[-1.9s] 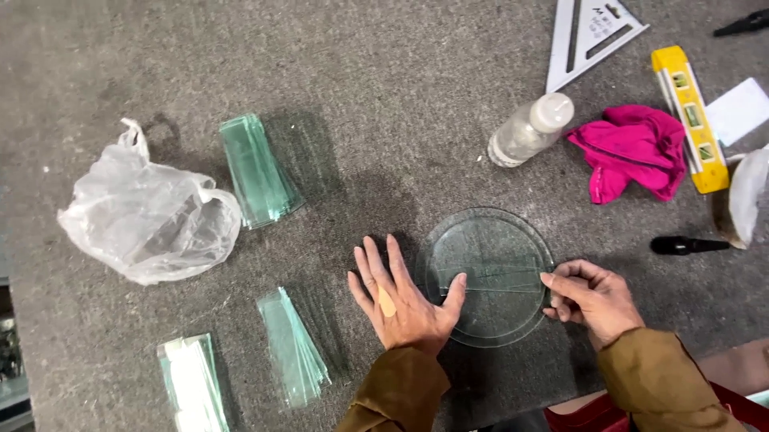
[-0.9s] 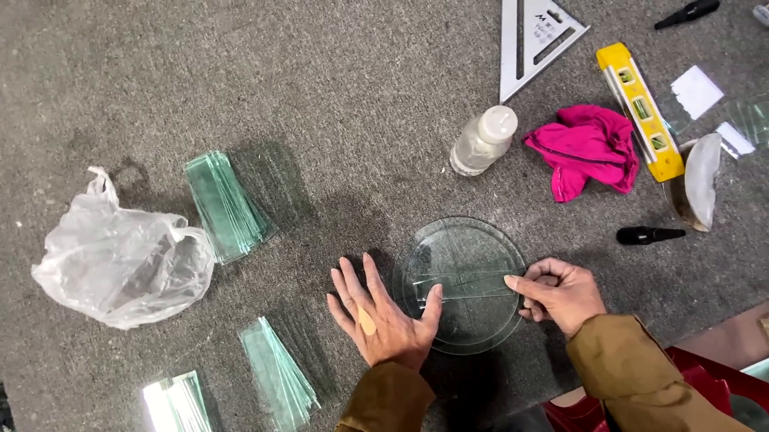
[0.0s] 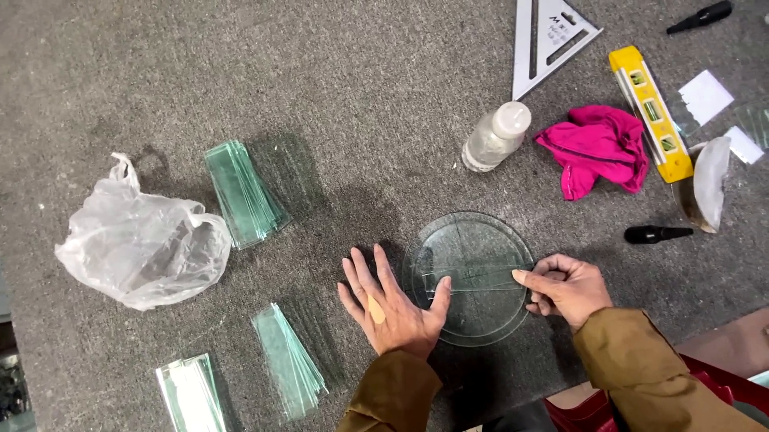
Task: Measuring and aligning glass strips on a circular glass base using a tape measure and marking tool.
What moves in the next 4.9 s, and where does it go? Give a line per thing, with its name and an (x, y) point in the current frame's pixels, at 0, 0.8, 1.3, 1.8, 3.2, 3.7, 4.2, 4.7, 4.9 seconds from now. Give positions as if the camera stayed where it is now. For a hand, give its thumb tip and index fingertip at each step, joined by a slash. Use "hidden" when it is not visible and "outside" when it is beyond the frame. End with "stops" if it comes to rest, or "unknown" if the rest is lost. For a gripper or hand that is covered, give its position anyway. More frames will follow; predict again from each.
right hand: (516, 276)/(537, 277) (516, 274)/(538, 276) (517, 274)/(539, 276) (517, 273)/(539, 277) (519, 272)/(537, 273) (519, 272)/(537, 273) (518, 274)/(537, 274) (531, 265)/(535, 272) (530, 266)/(535, 272)

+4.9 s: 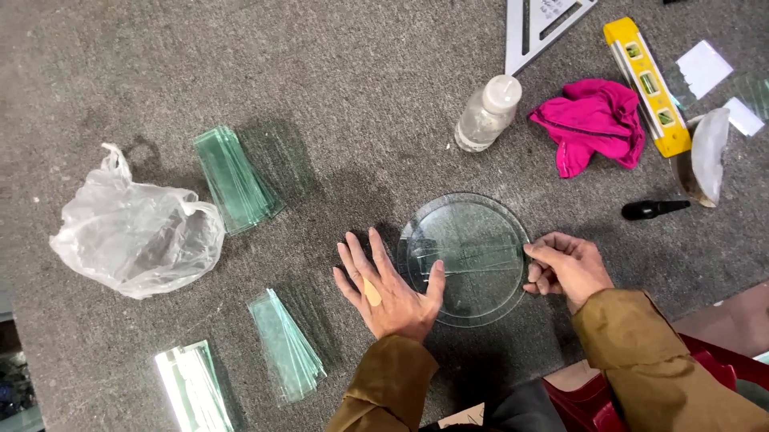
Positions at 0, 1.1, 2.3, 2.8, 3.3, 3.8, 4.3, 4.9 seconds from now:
right hand: (525, 246)/(530, 253) (532, 258)/(539, 256) (521, 265)/(533, 262) (525, 263)/(536, 258) (522, 261)/(536, 259) (518, 262)/(534, 260) (516, 261)/(530, 261) (523, 259)/(526, 261)

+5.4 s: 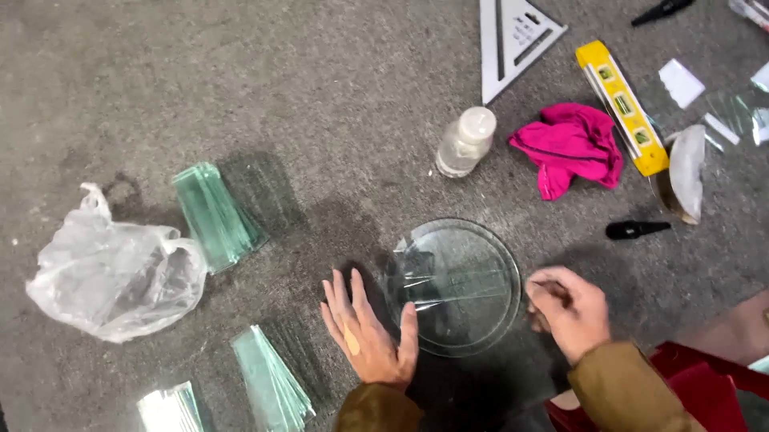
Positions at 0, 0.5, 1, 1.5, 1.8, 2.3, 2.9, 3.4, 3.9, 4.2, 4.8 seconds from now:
left hand: (409, 307)/(353, 274) (407, 322)/(384, 292) (410, 323)/(388, 292) (430, 314)/(374, 271) (443, 315)/(382, 270) (420, 315)/(392, 299) (410, 315)/(393, 295) (409, 313)/(393, 292) (404, 314)/(391, 290) (402, 315)/(392, 291) (417, 318)/(390, 288)
right hand: (529, 288)/(527, 287) (547, 289)/(548, 284) (548, 287)/(552, 283) (534, 296)/(536, 288) (533, 298)/(539, 292) (526, 294)/(532, 288) (526, 293)/(531, 284) (526, 297)/(533, 285) (536, 293)/(542, 284) (540, 291)/(547, 283) (535, 293)/(540, 286)

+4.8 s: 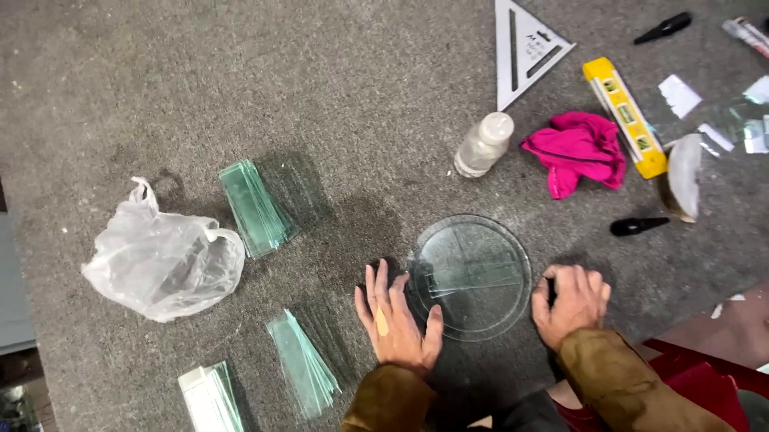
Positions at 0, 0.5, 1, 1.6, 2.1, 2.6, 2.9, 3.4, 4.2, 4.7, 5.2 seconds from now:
left hand: (436, 306)/(410, 279) (444, 389)/(415, 341) (443, 387)/(416, 340) (444, 387)/(414, 337) (443, 386)/(412, 335) (443, 387)/(412, 337) (444, 383)/(409, 334) (437, 327)/(397, 286) stops
right hand: (542, 288)/(547, 281) (539, 290)/(545, 276) (540, 301)/(547, 282) (545, 301)/(553, 280) (547, 299)/(556, 277) (545, 302)/(554, 279) (543, 304)/(552, 282) (542, 307)/(550, 286) (538, 310)/(546, 287) (539, 309)/(549, 287) (544, 308)/(554, 286)

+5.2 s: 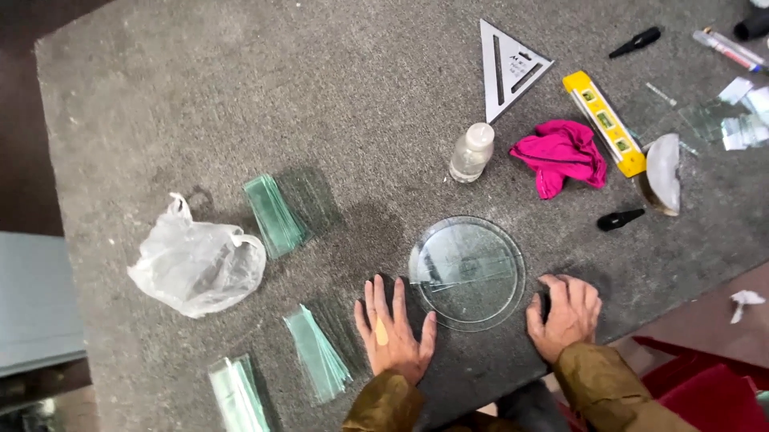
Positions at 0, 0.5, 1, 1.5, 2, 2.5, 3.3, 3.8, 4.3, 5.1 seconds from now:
left hand: (432, 312)/(399, 277) (431, 340)/(394, 303) (447, 348)/(402, 337) (461, 312)/(404, 313) stops
right hand: (536, 300)/(543, 279) (537, 301)/(543, 279) (562, 294)/(556, 273) (570, 292)/(560, 277) (570, 294)/(560, 278) (547, 306)/(528, 281) (540, 304)/(519, 277) (540, 305)/(518, 280) (528, 315)/(506, 290) (533, 304)/(511, 285)

